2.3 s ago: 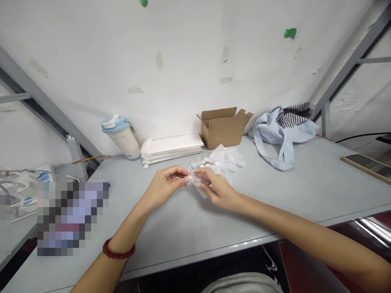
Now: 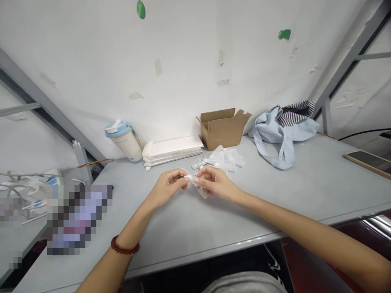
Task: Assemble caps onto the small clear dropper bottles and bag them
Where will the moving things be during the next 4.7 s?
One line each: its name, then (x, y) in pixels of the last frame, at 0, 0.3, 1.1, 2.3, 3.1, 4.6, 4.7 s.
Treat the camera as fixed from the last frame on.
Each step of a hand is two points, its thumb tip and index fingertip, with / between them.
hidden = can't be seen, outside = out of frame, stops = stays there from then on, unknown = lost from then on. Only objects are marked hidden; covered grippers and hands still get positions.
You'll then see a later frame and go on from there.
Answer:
small clear dropper bottle: (196, 181) (196, 180) (199, 187) (199, 186) (195, 184) (204, 174) (203, 175)
left hand: (191, 178)/(191, 183) (191, 175)/(184, 190) (195, 182)/(191, 193) (198, 185)/(189, 198) (194, 175)/(184, 193) (149, 171)/(154, 166) (150, 172)/(155, 167)
right hand: (195, 178)/(199, 180) (195, 182)/(195, 180) (197, 179)/(198, 192) (196, 176)/(207, 189) (197, 188)/(193, 183) (202, 174)/(201, 172) (202, 175)/(204, 175)

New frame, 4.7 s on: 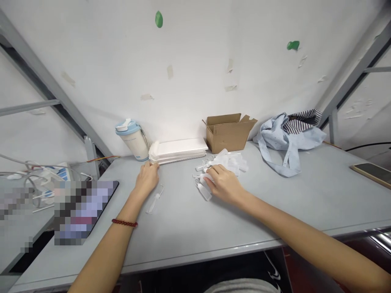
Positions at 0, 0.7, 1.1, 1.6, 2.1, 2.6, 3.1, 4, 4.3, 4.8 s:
small clear dropper bottle: (152, 205) (152, 205) (152, 205) (162, 202) (202, 178) (200, 179) (201, 176) (197, 181) stops
small white bottle cap: hidden hidden (163, 170) (164, 167) (190, 173) (192, 173) (195, 178) (190, 173) (190, 174) (191, 178)
left hand: (155, 171)/(159, 167) (162, 174)/(166, 174) (163, 172)/(166, 169) (169, 169)/(163, 165) (192, 176)/(188, 169) (193, 176)/(189, 171) (197, 182)/(193, 179) (192, 174)/(190, 172) (191, 175)/(191, 172) (193, 178)/(189, 177)
right hand: (206, 177)/(207, 177) (199, 190)/(200, 190) (144, 225)/(161, 196) (159, 214)/(165, 196) (199, 185)/(196, 169) (198, 187)/(192, 172) (200, 184)/(196, 171) (198, 188)/(190, 174) (197, 188)/(190, 179) (197, 188)/(195, 181)

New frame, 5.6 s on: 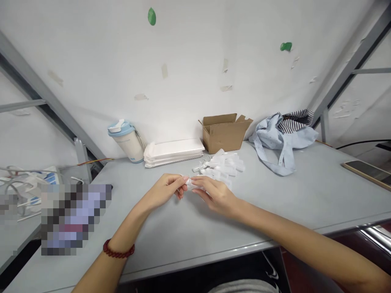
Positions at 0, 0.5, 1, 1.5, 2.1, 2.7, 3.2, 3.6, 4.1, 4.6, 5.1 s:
small clear dropper bottle: (194, 185) (201, 184) (198, 181) (201, 180) (198, 179) (201, 172) (200, 173) (201, 170) (200, 174) stops
small white bottle cap: (188, 182) (192, 182) (190, 181) (194, 181) (194, 177) (193, 173) (192, 173) (195, 170) (193, 174) stops
left hand: (190, 176)/(186, 192) (193, 182)/(194, 194) (189, 177)/(187, 194) (196, 184)/(197, 187) (193, 177)/(190, 190) (183, 171)/(179, 183) (174, 167)/(173, 172) (188, 180)/(187, 188) (185, 172)/(186, 182) stops
right hand: (197, 191)/(191, 186) (199, 179)/(199, 178) (196, 182)/(195, 179) (199, 175)/(210, 186) (199, 181)/(194, 177) (204, 173)/(198, 169) (205, 173)/(199, 172) (205, 173)/(201, 168) (202, 176)/(199, 171) (203, 177)/(200, 171) unknown

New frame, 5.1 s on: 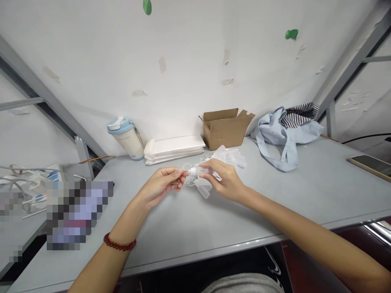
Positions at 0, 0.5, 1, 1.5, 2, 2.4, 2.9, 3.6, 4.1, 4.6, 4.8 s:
small clear dropper bottle: (200, 171) (200, 171) (199, 173) (199, 171) (200, 172) (198, 171) (185, 167) (172, 166) stops
small white bottle cap: (192, 171) (193, 171) (192, 172) (192, 171) (192, 172) (191, 170) (178, 165) (171, 166) (165, 166) stops
left hand: (185, 170)/(188, 177) (185, 169)/(188, 177) (187, 171)/(189, 176) (187, 170)/(190, 177) (188, 172)/(186, 180) (183, 166)/(183, 176) (174, 162)/(172, 171) (172, 165)/(174, 167) (189, 177)/(188, 184) (189, 173)/(191, 182) (192, 179)/(193, 187)

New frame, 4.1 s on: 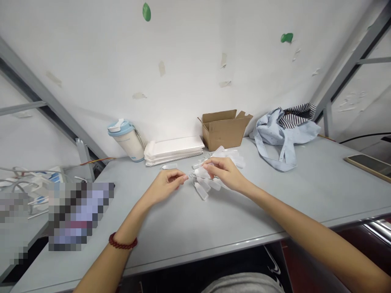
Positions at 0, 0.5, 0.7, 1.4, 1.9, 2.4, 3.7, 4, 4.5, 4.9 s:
left hand: (189, 178)/(188, 184) (188, 173)/(190, 183) (191, 180)/(192, 187) (190, 180)/(195, 189) (192, 182)/(195, 190) (192, 181)/(196, 188) (192, 180)/(195, 187) (190, 180)/(192, 187) stops
right hand: (205, 166)/(203, 171) (209, 159)/(210, 168) (209, 160)/(209, 168) (207, 162)/(209, 172) (207, 162)/(211, 172) (207, 163)/(210, 173) (204, 168)/(205, 176) (203, 169)/(203, 176) (201, 171)/(200, 174) (201, 172)/(199, 175)

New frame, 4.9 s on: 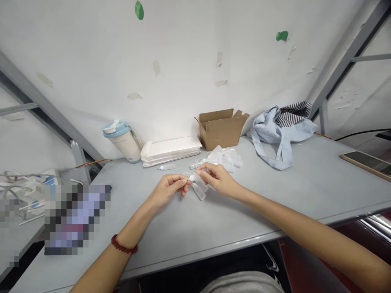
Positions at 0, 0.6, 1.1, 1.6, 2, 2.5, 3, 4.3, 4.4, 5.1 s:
small clear dropper bottle: (197, 177) (199, 173) (196, 177) (179, 169) (170, 167) stops
small clear dropper bottle: (199, 191) (199, 191) (199, 191) (199, 191) (197, 190) (197, 182) (198, 180) stops
left hand: (189, 181)/(188, 190) (188, 177)/(186, 186) (187, 181)/(186, 190) (171, 173)/(169, 180) (162, 173)/(157, 184) (179, 173)/(180, 174) (182, 176)/(184, 175) (186, 181)/(186, 184) stops
right hand: (197, 172)/(196, 175) (199, 165)/(206, 176) (197, 171)/(199, 179) (197, 174)/(198, 172) (194, 196)/(198, 189) (196, 185)/(199, 187) (198, 176)/(204, 185) (198, 168)/(211, 182) (198, 168)/(210, 181) (197, 169)/(208, 184)

